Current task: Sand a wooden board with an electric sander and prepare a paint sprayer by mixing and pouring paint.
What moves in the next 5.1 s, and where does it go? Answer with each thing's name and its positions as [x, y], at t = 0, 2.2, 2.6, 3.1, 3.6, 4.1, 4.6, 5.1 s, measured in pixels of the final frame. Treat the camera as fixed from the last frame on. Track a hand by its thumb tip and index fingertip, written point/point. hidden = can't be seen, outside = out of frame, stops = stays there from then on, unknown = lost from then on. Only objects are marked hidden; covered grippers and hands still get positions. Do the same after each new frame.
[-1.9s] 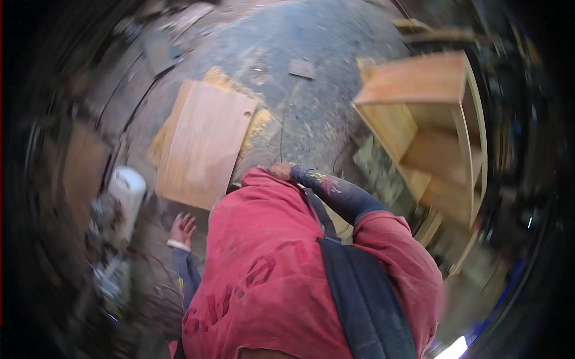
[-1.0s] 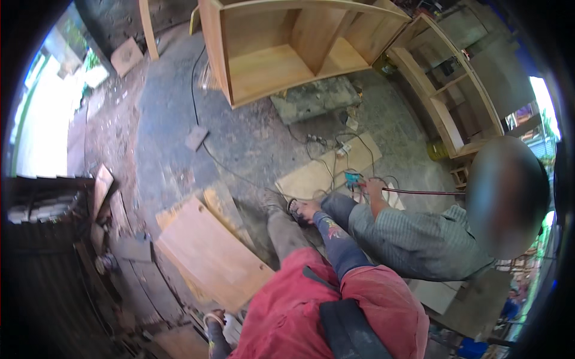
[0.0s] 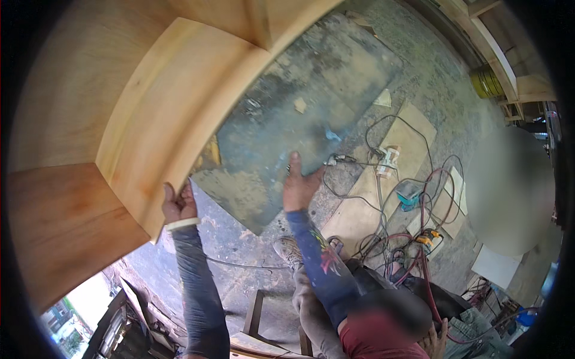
orange and grey electric sander: [429, 240] [429, 240] [429, 240] [429, 240] [429, 240] [429, 240] [429, 247] [448, 291]
left hand: [161, 184]/[166, 175] outside outside outside [392, 202]/[379, 199] [387, 143]/[379, 142] [404, 271]/[400, 266] outside
right hand: [294, 154]/[314, 152] outside/[402, 354] outside [491, 313]/[487, 312] [435, 179]/[434, 164] [428, 224]/[429, 216] [426, 243]/[428, 230] [446, 289]/[445, 270]

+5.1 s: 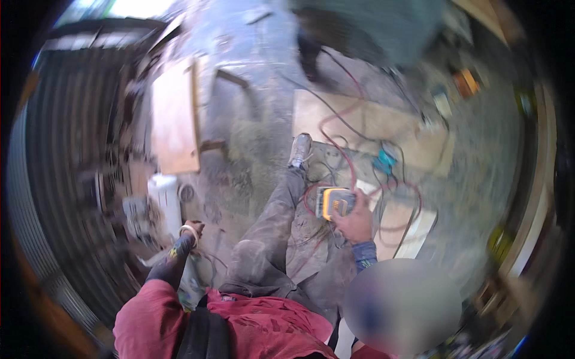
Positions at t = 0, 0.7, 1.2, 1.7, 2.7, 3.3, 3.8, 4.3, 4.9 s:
orange and grey electric sander: [336, 204] [337, 258] [350, 274] [398, 217] [255, 209] [253, 220] [256, 211] [247, 137] [248, 215]
wooden board with two round holes: [174, 117] [177, 127] [192, 148] [243, 150] [270, 155] stops
cardboard-topped wooden work stand: [216, 112] [188, 98] [219, 110] [283, 113] [260, 124] stops
left hand: [204, 226]/[202, 225] [200, 129]/[202, 127] [228, 138]/[226, 132] [296, 165]/[293, 157] [233, 191]/[220, 192] [238, 188]/[222, 189] [246, 166]/[236, 154] [240, 147]/[235, 137] [249, 182]/[245, 169]
right hand: [334, 211]/[354, 192] [359, 265]/[380, 253] [366, 283]/[399, 277] [418, 239]/[439, 213] [266, 207]/[265, 191] [266, 218]/[262, 205] [266, 211]/[265, 197] [246, 134]/[243, 117] [259, 212]/[257, 202]

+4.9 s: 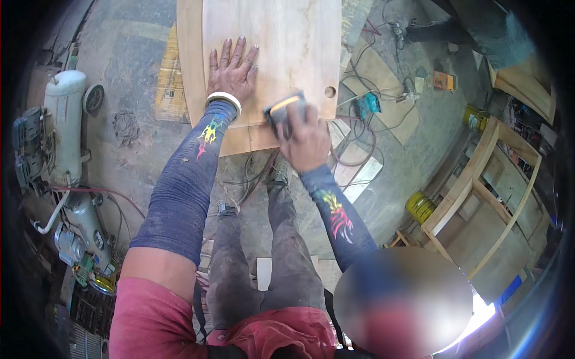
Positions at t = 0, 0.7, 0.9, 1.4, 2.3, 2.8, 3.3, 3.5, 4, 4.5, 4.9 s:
orange and grey electric sander: [287, 113] [308, 117] [302, 39] [322, 117] [344, 74] [338, 116] [333, 29] [332, 102] [299, 80] [290, 59] [260, 31]
left hand: [256, 66]/[259, 45] [267, 75]/[269, 54] [252, 81]/[250, 61] [266, 69]/[264, 51] [264, 70]/[263, 50] [265, 72]/[265, 53] [263, 72]/[263, 53] [263, 73]/[264, 54] [264, 61]/[266, 41] [233, 114]/[218, 82] [230, 117]/[213, 88]
right hand: [286, 114]/[296, 97] [315, 132]/[314, 112] [304, 37]/[318, 20] [321, 132]/[325, 115] [348, 103]/[343, 88] [338, 130]/[332, 113] [336, 26]/[345, 10] [335, 107]/[340, 89] [295, 90]/[302, 68] [288, 65]/[299, 53] [269, 26]/[278, 13]

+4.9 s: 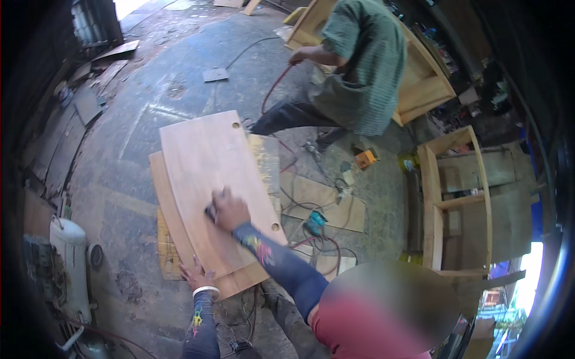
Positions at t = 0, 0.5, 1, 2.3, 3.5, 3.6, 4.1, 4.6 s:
orange and grey electric sander: [214, 212] [248, 263] [199, 159] [340, 348] [400, 283] [393, 285] [391, 268] [388, 252]
left hand: [213, 274]/[194, 255] [218, 272]/[201, 253] [218, 277]/[200, 256] outside [271, 319]/[257, 311] [266, 305]/[254, 299] [326, 181]/[306, 156] [344, 61]/[314, 65]
right hand: [218, 207]/[220, 196] [246, 268]/[243, 254] [201, 158]/[205, 146] [343, 345]/[353, 333] [404, 285]/[411, 283] [396, 286]/[404, 284] [386, 274]/[393, 276] [390, 252]/[397, 252]

